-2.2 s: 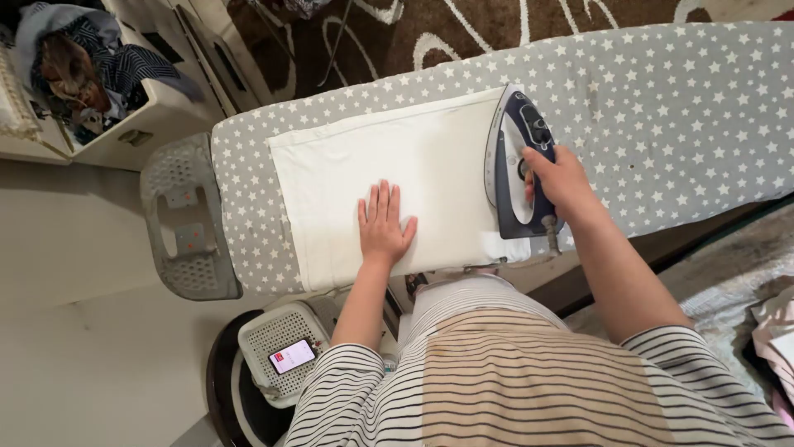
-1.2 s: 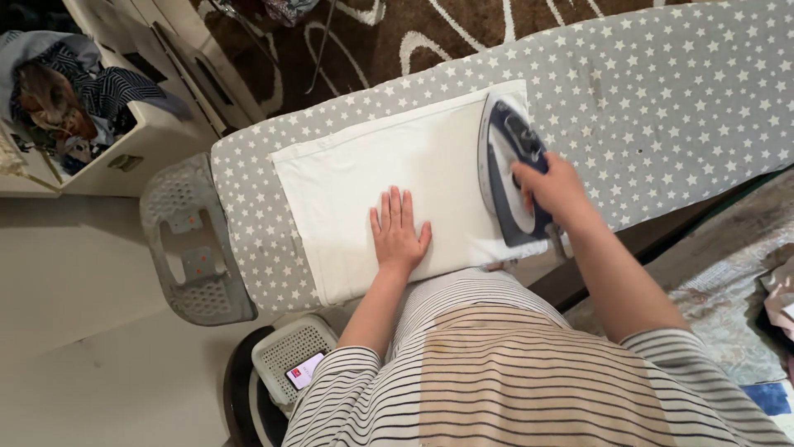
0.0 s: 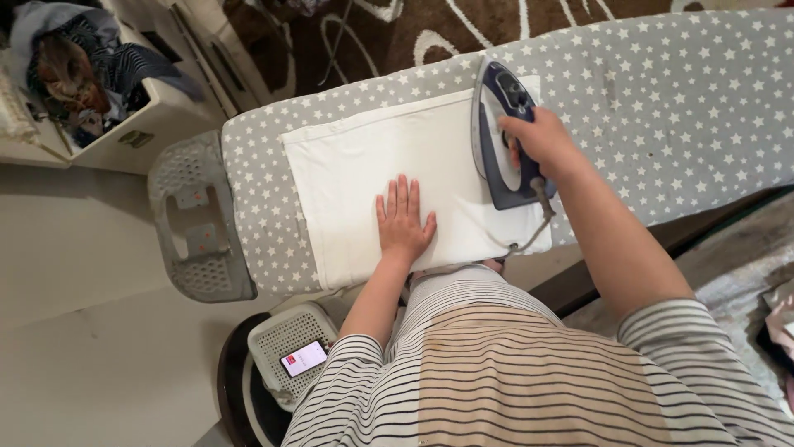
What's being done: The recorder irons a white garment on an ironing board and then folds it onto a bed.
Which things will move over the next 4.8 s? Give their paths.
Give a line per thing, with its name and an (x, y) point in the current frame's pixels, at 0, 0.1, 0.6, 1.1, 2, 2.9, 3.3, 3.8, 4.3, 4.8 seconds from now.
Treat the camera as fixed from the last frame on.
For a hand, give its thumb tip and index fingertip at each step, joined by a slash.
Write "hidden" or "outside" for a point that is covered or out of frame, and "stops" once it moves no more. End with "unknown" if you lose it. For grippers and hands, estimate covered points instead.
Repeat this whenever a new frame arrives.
navy and white steam iron: (507, 137) (503, 149) (466, 205) (460, 146) (424, 148) (412, 196) (378, 212) (358, 219) (383, 197) (328, 194)
white T-shirt with logo: (412, 181) (412, 181) (412, 181) (412, 181) (412, 181) (425, 184) (426, 186) (422, 190) (430, 186) (422, 186)
left hand: (431, 214)/(412, 181) (432, 214)/(413, 181) (401, 231)/(386, 200) (402, 232)/(384, 200) (393, 230)/(367, 200) (320, 238)/(312, 242) (319, 237)/(310, 243) (313, 237)/(303, 242) (290, 145)/(286, 151) (282, 147)/(276, 157)
right hand: (501, 121)/(509, 134) (498, 139)/(505, 150) (465, 208)/(479, 209) (450, 127)/(458, 139) (413, 138)/(426, 143) (401, 194)/(414, 200) (365, 212)/(379, 214) (343, 226)/(362, 221) (371, 195)/(385, 201) (310, 191)/(326, 195)

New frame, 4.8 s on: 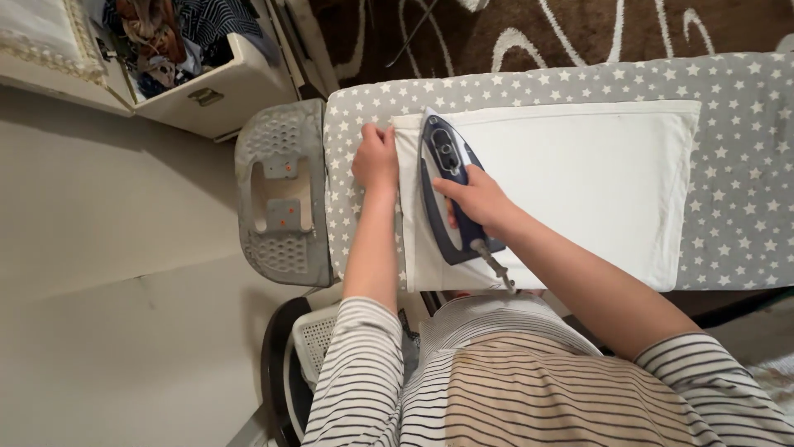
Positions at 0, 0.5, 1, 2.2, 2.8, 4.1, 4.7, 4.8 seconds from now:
navy and white steam iron: (453, 189) (439, 195) (526, 201) (593, 224) (536, 229) (646, 221) (614, 227) (593, 234)
left hand: (390, 127)/(379, 137) (399, 229)/(387, 228) (399, 241)/(392, 245) (393, 249)/(383, 250) (474, 219)/(470, 200) (514, 226)/(498, 190) stops
right hand: (435, 182)/(448, 189) (422, 197)/(436, 195) (525, 200)/(533, 204) (593, 232)/(602, 240) (528, 232)/(541, 233) (643, 218)/(651, 224) (608, 222)/(612, 228) (586, 236)/(594, 234)

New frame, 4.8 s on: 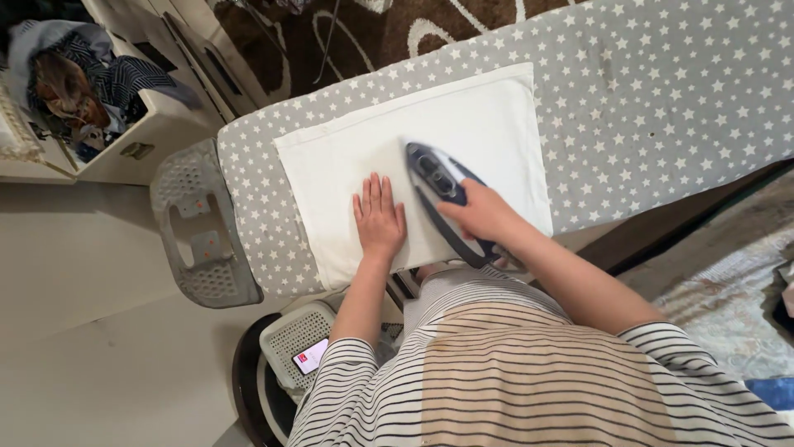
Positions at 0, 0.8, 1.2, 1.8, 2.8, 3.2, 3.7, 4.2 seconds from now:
navy and white steam iron: (452, 202) (485, 196) (391, 217) (412, 194) (382, 195) (409, 168) (297, 185) (321, 210)
left hand: (401, 205)/(384, 178) (371, 216)/(354, 197) (325, 259)/(311, 260) (319, 256)/(313, 261) (325, 237)/(314, 227) (361, 224)/(336, 195) (303, 225)/(297, 217) (311, 263)/(303, 263)
right hand: (441, 206)/(456, 201) (479, 197)/(486, 203) (376, 224)/(391, 222) (406, 191)/(416, 194) (373, 197)/(386, 201) (408, 159)/(415, 167) (280, 183)/(293, 186) (317, 221)/(328, 216)

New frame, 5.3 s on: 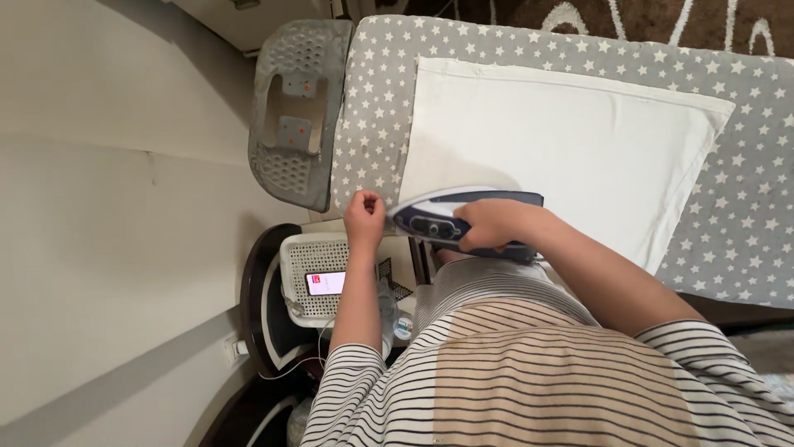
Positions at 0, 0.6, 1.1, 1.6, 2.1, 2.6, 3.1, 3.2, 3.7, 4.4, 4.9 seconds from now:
navy and white steam iron: (469, 221) (618, 190) (657, 206) (750, 183) (703, 219) (717, 235) (682, 212) (641, 206) (486, 169) (597, 203) (793, 200)
left hand: (380, 201)/(377, 199) (446, 180)/(444, 176) (551, 180)/(557, 142) (550, 181)/(554, 142) (549, 177)/(554, 141) (541, 173)/(549, 140) (492, 201)/(494, 169) (472, 201)/(474, 170) (400, 197)/(405, 176) (450, 161)/(457, 151) (581, 199)/(592, 164)
right hand: (465, 246)/(465, 236) (610, 191)/(614, 200) (639, 205)/(640, 211) (733, 180)/(726, 190) (665, 225)/(666, 226) (692, 239)/(692, 245) (680, 210)/(679, 216) (638, 203)/(637, 209) (470, 169)/(480, 173) (587, 219)/(594, 220) (782, 203)/(778, 210)

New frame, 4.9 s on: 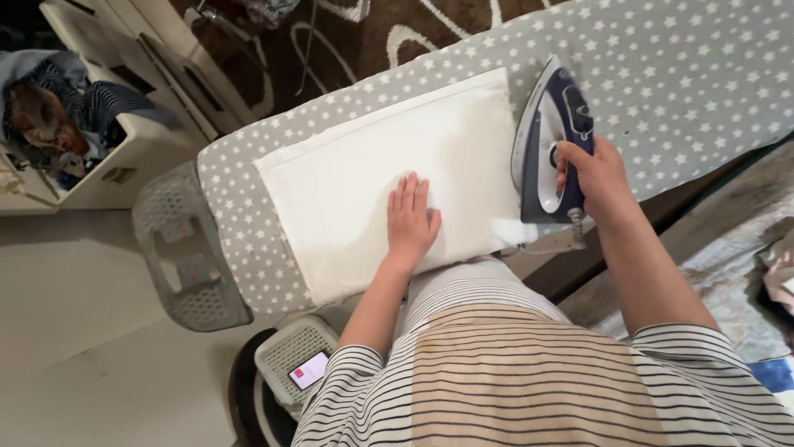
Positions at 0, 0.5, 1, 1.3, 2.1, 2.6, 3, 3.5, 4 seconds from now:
navy and white steam iron: (555, 147) (591, 100) (600, 106) stops
white T-shirt with logo: (397, 186) (397, 186) (397, 186) (395, 189) (355, 210) (352, 136) (384, 163) stops
left hand: (434, 212)/(422, 183) (440, 209)/(424, 180) (359, 226)/(344, 208) (308, 245)/(293, 246) (176, 196)/(181, 189) (175, 125)/(173, 117) (255, 122)/(245, 123) (250, 127)/(235, 130) (287, 204)/(280, 215)
right hand: (562, 145)/(567, 150) (565, 167)/(576, 139) (547, 181)/(571, 172) (498, 193)/(514, 189) (545, 109)/(542, 100) (510, 3)/outside (465, 29)/(469, 25) (475, 36)/(487, 27) (478, 136)/(494, 135)

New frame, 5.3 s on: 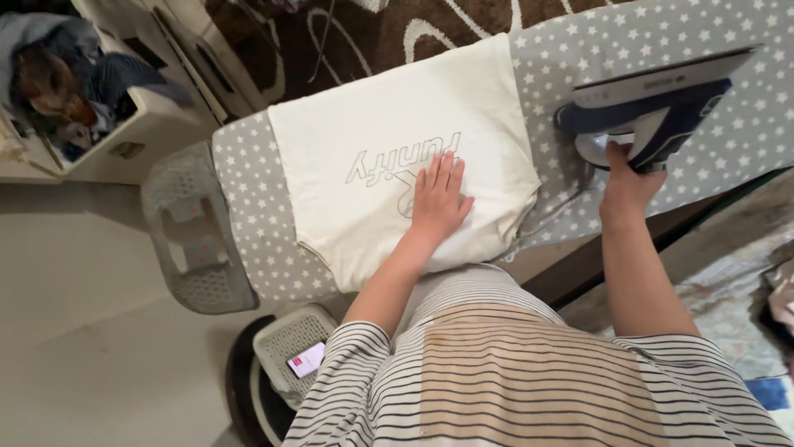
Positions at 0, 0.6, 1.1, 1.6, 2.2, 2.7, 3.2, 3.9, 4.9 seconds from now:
navy and white steam iron: (645, 114) (614, 145) (428, 153) (480, 134) (435, 156) (519, 125) (400, 211) (427, 145) (331, 148)
white T-shirt with logo: (404, 159) (404, 159) (404, 159) (404, 159) (404, 159) (404, 159) (404, 159) (405, 183) (403, 170)
left hand: (471, 202)/(461, 163) (499, 223)/(498, 181) (394, 196)/(372, 169) (390, 198)/(368, 171) (390, 200)/(369, 172) (389, 201)/(369, 174) (342, 205)/(319, 184) (296, 208)/(290, 215) (270, 136)/(266, 143)
right hand: (612, 144)/(625, 147) (630, 147)/(623, 145) (413, 145)/(420, 152) (483, 133)/(491, 138) (432, 157)/(442, 162) (521, 119)/(526, 123) (389, 217)/(403, 214) (435, 131)/(442, 140) (345, 154)/(358, 147)

